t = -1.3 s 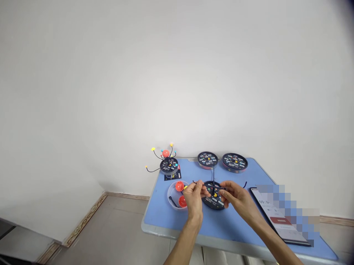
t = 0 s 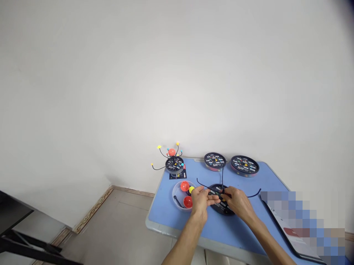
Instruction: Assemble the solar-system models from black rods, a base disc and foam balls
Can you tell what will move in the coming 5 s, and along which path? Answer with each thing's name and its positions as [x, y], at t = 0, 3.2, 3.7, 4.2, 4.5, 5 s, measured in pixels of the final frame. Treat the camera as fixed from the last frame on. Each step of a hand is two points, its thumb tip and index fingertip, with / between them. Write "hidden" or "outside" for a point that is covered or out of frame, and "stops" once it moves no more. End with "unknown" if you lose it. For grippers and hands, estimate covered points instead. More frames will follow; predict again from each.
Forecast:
long black connector rod: [216, 194] [197, 220] [205, 220] [212, 221] [215, 221] [211, 219]
left hand: [207, 190]/[204, 185] [188, 227]/[190, 235] [181, 202]/[192, 202] [182, 198]/[184, 204] [183, 194]/[186, 198] [179, 198]/[187, 200]
right hand: [224, 193]/[222, 199] [197, 225]/[194, 220] unknown

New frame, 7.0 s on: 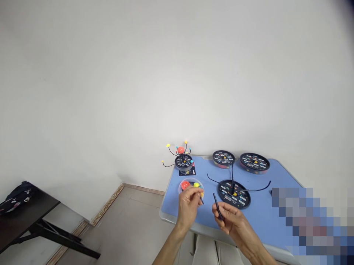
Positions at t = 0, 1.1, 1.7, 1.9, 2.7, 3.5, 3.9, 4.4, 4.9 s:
long black connector rod: [217, 207] [204, 210] [212, 216] [198, 204] [207, 229] [218, 225] [214, 227] stops
curved black rod: [201, 200] [220, 215] [216, 212] [215, 218] [224, 223] [227, 226] [225, 231] [232, 219] [234, 220]
left hand: [202, 191]/[203, 191] [202, 201]/[205, 208] [205, 204]/[208, 209] [194, 196]/[195, 201] [208, 221]/[211, 216] [217, 236]/[211, 222] [210, 232]/[210, 227] [203, 232]/[204, 229] [204, 230]/[204, 226]
right hand: [218, 204]/[213, 209] [219, 208]/[214, 217] [216, 208]/[215, 211] [217, 208]/[216, 217] [222, 213]/[218, 217] [226, 217]/[223, 219] [225, 220]/[221, 222] [235, 213]/[232, 225] [235, 215]/[229, 224]

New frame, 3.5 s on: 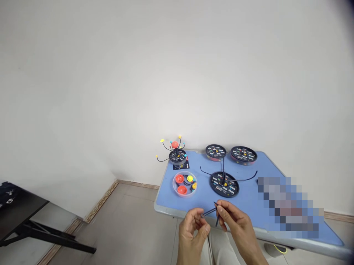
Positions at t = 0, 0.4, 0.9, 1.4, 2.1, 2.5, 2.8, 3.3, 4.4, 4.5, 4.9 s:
long black connector rod: [209, 213] [205, 215] [201, 218] [203, 217] [204, 215] [200, 213] [202, 206] [214, 209] [209, 209] stops
curved black rod: [217, 213] [215, 218] [222, 207] [223, 208] [227, 205] [227, 206] [226, 207] [225, 213] [239, 205] [236, 207] [235, 209]
left hand: [208, 223]/[203, 211] [201, 220]/[201, 215] [194, 220]/[196, 218] [195, 218]/[196, 215] [197, 216]/[196, 213] [195, 214]/[194, 211] [200, 208]/[201, 202] [221, 209]/[224, 213] [200, 208]/[201, 204] stops
right hand: [217, 205]/[214, 207] [215, 207]/[212, 210] [224, 201]/[222, 212] [224, 203]/[219, 211] [228, 202]/[221, 210] [230, 198]/[226, 207] [226, 203]/[227, 215] [224, 210]/[229, 223] [237, 207]/[232, 213] [233, 209]/[229, 215] [233, 211]/[234, 224]

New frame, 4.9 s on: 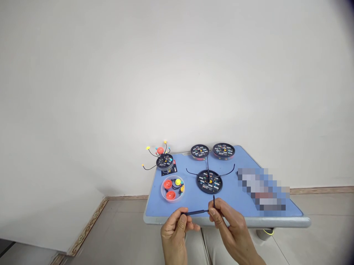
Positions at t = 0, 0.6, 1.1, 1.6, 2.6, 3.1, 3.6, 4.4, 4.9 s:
long black connector rod: [194, 213] [198, 213] [200, 208] [201, 205] [207, 174] [209, 175] [210, 178] [211, 180] [211, 185]
curved black rod: [213, 206] [213, 206] [213, 203] [214, 201] [224, 177] [217, 179] [215, 183] [216, 185] [218, 193]
left hand: [184, 213]/[185, 209] [189, 216]/[191, 212] [192, 211]/[194, 207] [194, 205]/[196, 202] [202, 171]/[203, 170] [208, 168]/[211, 169] [208, 174]/[213, 175] [206, 178]/[211, 178] [204, 178]/[207, 172]
right hand: [212, 208]/[214, 221] [210, 205]/[209, 216] [210, 201]/[210, 214] [210, 199]/[210, 210] [214, 175]/[215, 177] [213, 176]/[213, 178] [213, 181]/[211, 184] [214, 184]/[211, 186] [216, 190]/[217, 181]

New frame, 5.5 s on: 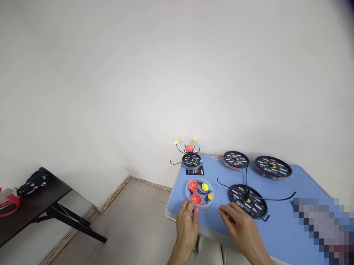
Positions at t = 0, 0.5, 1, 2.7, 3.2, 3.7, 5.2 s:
curved black rod: hidden hidden [215, 193] [241, 233] hidden hidden [238, 230]
left hand: [196, 207]/[199, 201] [195, 207]/[200, 201] [187, 192]/[191, 189] [190, 184]/[195, 187] [193, 185]/[194, 190] [190, 191]/[194, 197] [220, 225]/[220, 221]
right hand: [221, 209]/[216, 211] [205, 191]/[202, 195] [216, 191]/[217, 200] [241, 225]/[241, 244] unknown

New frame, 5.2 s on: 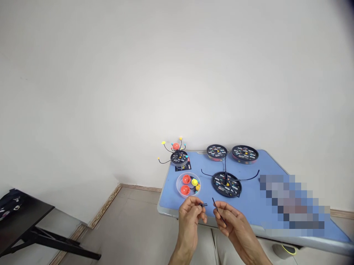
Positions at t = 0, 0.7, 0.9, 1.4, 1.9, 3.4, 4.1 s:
curved black rod: [216, 208] [224, 207] [224, 208] [225, 208] [229, 212] [233, 220] [234, 217]
short black connector rod: [202, 205] [207, 212] [207, 212] [206, 212] [204, 212] [209, 212] [214, 214]
left hand: [202, 207]/[202, 204] [211, 215]/[209, 208] [211, 215]/[209, 208] [207, 214]/[206, 207] [203, 213]/[203, 206] [209, 212]/[209, 206] [213, 213]/[217, 211]
right hand: [218, 206]/[215, 206] [223, 203]/[221, 203] [224, 203]/[223, 206] [225, 204]/[223, 207] [230, 209]/[227, 211] [230, 220]/[228, 226] [229, 216]/[225, 227]

